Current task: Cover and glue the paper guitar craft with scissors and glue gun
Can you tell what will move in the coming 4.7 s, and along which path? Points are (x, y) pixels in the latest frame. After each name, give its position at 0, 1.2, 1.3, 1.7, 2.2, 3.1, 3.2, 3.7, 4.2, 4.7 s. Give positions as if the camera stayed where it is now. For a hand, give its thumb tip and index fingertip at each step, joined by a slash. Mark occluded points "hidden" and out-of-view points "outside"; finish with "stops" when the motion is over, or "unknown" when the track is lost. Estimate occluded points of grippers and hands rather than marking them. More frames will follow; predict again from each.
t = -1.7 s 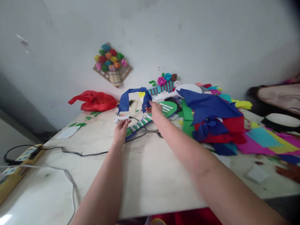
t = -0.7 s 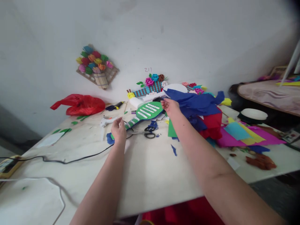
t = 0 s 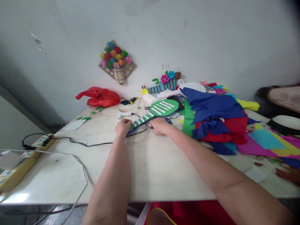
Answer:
small blue paper covering piece: (131, 132) (128, 131) (127, 132) (126, 133) (125, 131) (126, 134) (126, 134) (126, 132) (126, 130) (126, 130)
left hand: (131, 121)/(130, 122) (128, 124)/(128, 124) (128, 123)/(128, 123) (128, 125)/(128, 124) (127, 125)/(128, 128) (127, 132)/(128, 129) (127, 132)/(129, 129) (127, 129)/(128, 129) stops
right hand: (156, 130)/(152, 128) (137, 131)/(135, 128) (137, 133)/(136, 130) (135, 130)/(135, 130) (133, 127)/(135, 127) (135, 130)/(134, 130) (135, 130)/(134, 130) (134, 129)/(136, 130) (133, 127)/(134, 126) (133, 127)/(134, 126)

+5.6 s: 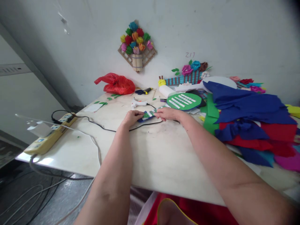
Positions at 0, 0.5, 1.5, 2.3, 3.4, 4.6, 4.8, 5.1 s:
right hand: (154, 115)/(158, 119) (159, 123)/(160, 124) (152, 121)/(152, 118) (150, 120)/(150, 120) (151, 120)/(150, 119) (152, 121)/(152, 120) stops

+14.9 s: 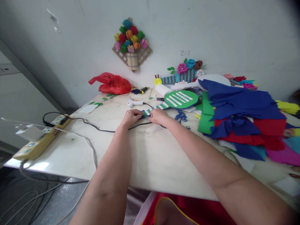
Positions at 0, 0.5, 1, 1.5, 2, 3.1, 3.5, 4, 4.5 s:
right hand: (151, 119)/(151, 117) (149, 118)/(150, 116) (152, 119)/(152, 117) (153, 119)/(151, 117) (152, 120)/(152, 116) (154, 119)/(153, 118) (153, 120)/(153, 118) (155, 120)/(157, 120) (154, 120)/(156, 120)

